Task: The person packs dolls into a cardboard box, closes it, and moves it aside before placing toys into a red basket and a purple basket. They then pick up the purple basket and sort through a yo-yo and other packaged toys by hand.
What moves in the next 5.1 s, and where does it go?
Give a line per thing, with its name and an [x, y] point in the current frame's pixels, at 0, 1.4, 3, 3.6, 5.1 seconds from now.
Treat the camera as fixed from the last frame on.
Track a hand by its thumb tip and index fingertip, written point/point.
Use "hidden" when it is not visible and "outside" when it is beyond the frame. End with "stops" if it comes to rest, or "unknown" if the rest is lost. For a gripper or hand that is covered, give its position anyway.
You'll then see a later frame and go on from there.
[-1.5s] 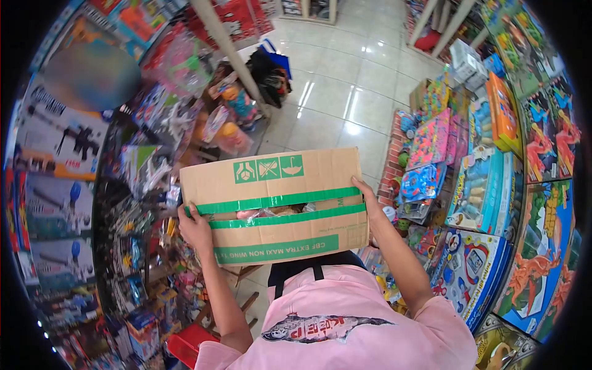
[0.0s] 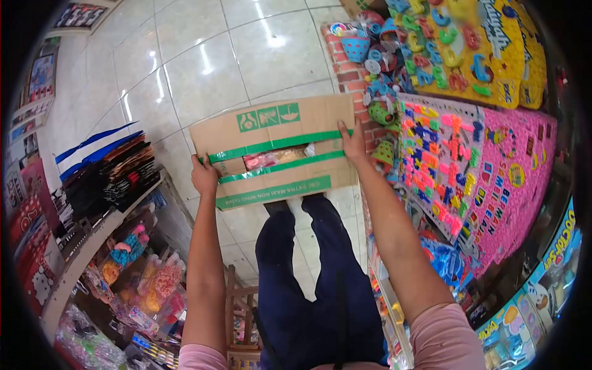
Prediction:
cardboard box with green tape: [276, 153] [276, 138] stops
left hand: [207, 156]/[200, 157] [213, 250]/[211, 240] [376, 318]/[374, 314] [374, 331]/[377, 326] outside
right hand: [340, 123]/[351, 117] [359, 326]/[356, 320] [287, 352]/[285, 348] [297, 357]/[295, 353] outside

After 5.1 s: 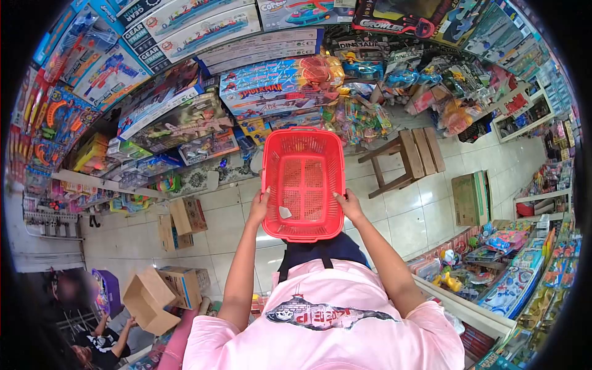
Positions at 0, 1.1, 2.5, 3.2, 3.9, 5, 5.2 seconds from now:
purple plastic basket: [106, 292] [106, 292] [106, 292] [116, 229] [121, 228] [95, 231] [102, 267]
left hand: [268, 189]/[266, 188] [245, 262]/[241, 264] [153, 257]/[154, 256] [142, 252]/[141, 251] [146, 250]/[145, 250] [130, 233]/[132, 226] [140, 239]/[142, 234]
right hand: [334, 194]/[339, 194] [346, 253]/[348, 257] [212, 204]/[218, 206] [166, 224]/[170, 218] [170, 219]/[173, 215] [186, 245]/[194, 235] [213, 283]/[219, 272]

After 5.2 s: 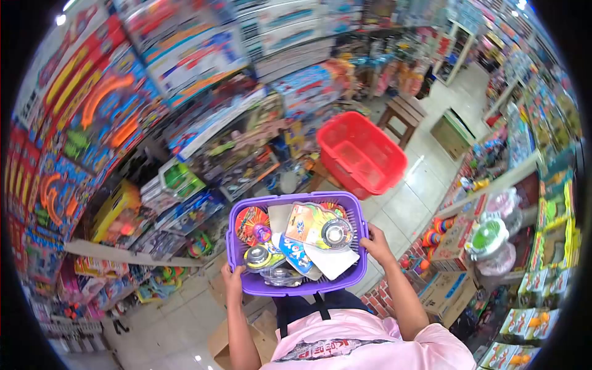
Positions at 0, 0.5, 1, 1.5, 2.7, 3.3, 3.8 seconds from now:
purple plastic basket: [297, 243] [439, 226] [474, 180] [461, 143] [420, 99] stops
left hand: [242, 268]/[241, 261] [374, 219]/[377, 212] [436, 164]/[438, 162] [435, 127]/[433, 130] [412, 109]/[410, 114] [435, 213]/[438, 215] [409, 206]/[409, 209]
right hand: [362, 240]/[358, 229] [468, 245]/[467, 242] [492, 214]/[493, 209] [481, 167]/[480, 171] [432, 93]/[430, 96] [448, 152]/[450, 156] [427, 150]/[427, 151]

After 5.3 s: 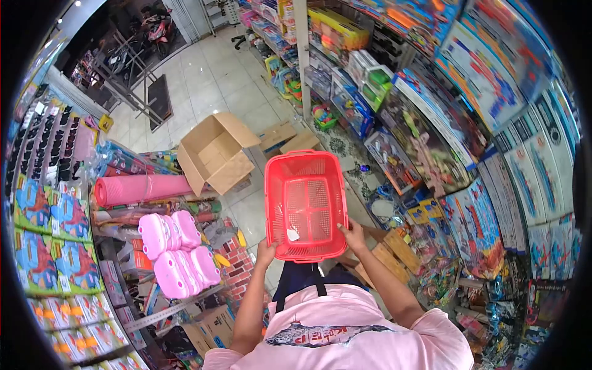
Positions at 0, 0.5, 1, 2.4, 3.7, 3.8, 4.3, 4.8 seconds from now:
red plastic basket: [306, 205] [291, 151] [291, 137] [303, 134] [303, 134] [303, 134] [303, 134] hidden
open empty cardboard box: [216, 154] [216, 154] [216, 154] [227, 171] [371, 324] [385, 313] [387, 262] [383, 266]
left hand: [278, 242]/[279, 236] [263, 180]/[264, 178] [272, 147]/[272, 146] [237, 192]/[234, 206] [396, 293]/[411, 292] [404, 279]/[419, 277] [405, 224]/[412, 223] [410, 256]/[418, 259]
right hand: [339, 226]/[342, 219] [317, 172]/[321, 166] [312, 135]/[314, 133] [250, 162]/[251, 160] [336, 342]/[335, 342] [348, 336]/[348, 336] [358, 295]/[360, 298] [342, 293]/[343, 290]

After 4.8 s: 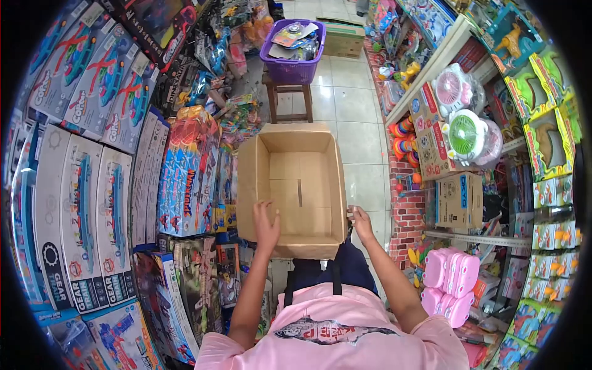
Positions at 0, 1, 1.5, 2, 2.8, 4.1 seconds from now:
open empty cardboard box: [293, 191] [267, 203] [267, 203] [267, 203] hidden hidden
orange and yellow yo-yo pack: hidden hidden hidden hidden [300, 46] [271, 39]
left hand: [276, 213]/[270, 203] [349, 183]/[348, 184] [359, 133]/[356, 136] [334, 43]/[332, 41] [300, 44]/[301, 50] [263, 35]/[264, 38]
right hand: [353, 209]/[349, 207] [423, 199]/[421, 201] [419, 166]/[417, 169] [395, 103]/[395, 104] [314, 48]/[307, 41] [292, 38]/[301, 45]

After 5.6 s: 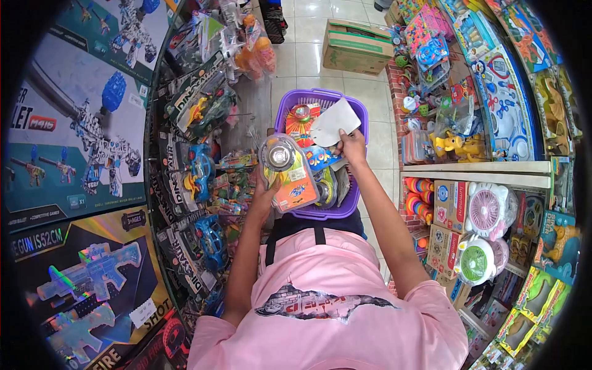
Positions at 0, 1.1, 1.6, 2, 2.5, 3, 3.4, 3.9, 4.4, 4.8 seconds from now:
red yo-yo pack with white back: [334, 123] [288, 167] [281, 165] [280, 161] hidden hidden hidden hidden hidden hidden
blue yo-yo pack: [321, 157] [321, 157] [316, 155] [342, 125] [289, 149] [290, 160] [290, 161] [284, 162] [285, 162] [290, 162]
left hand: [279, 179]/[268, 163] [271, 175]/[276, 170] [268, 177]/[268, 169] [265, 167]/[269, 165] [276, 173]/[278, 165] [252, 179]/[273, 169] [260, 178]/[276, 174] [270, 177]/[275, 169] [271, 178]/[272, 168] [275, 177]/[278, 168]
right hand: [339, 131]/[339, 135] [310, 172]/[310, 157] [320, 152]/[331, 151] [358, 139]/[356, 141] [314, 156]/[312, 156] [310, 170]/[309, 170] [312, 170]/[315, 174] [310, 168]/[314, 169] [334, 153]/[347, 162] [348, 149]/[354, 147]

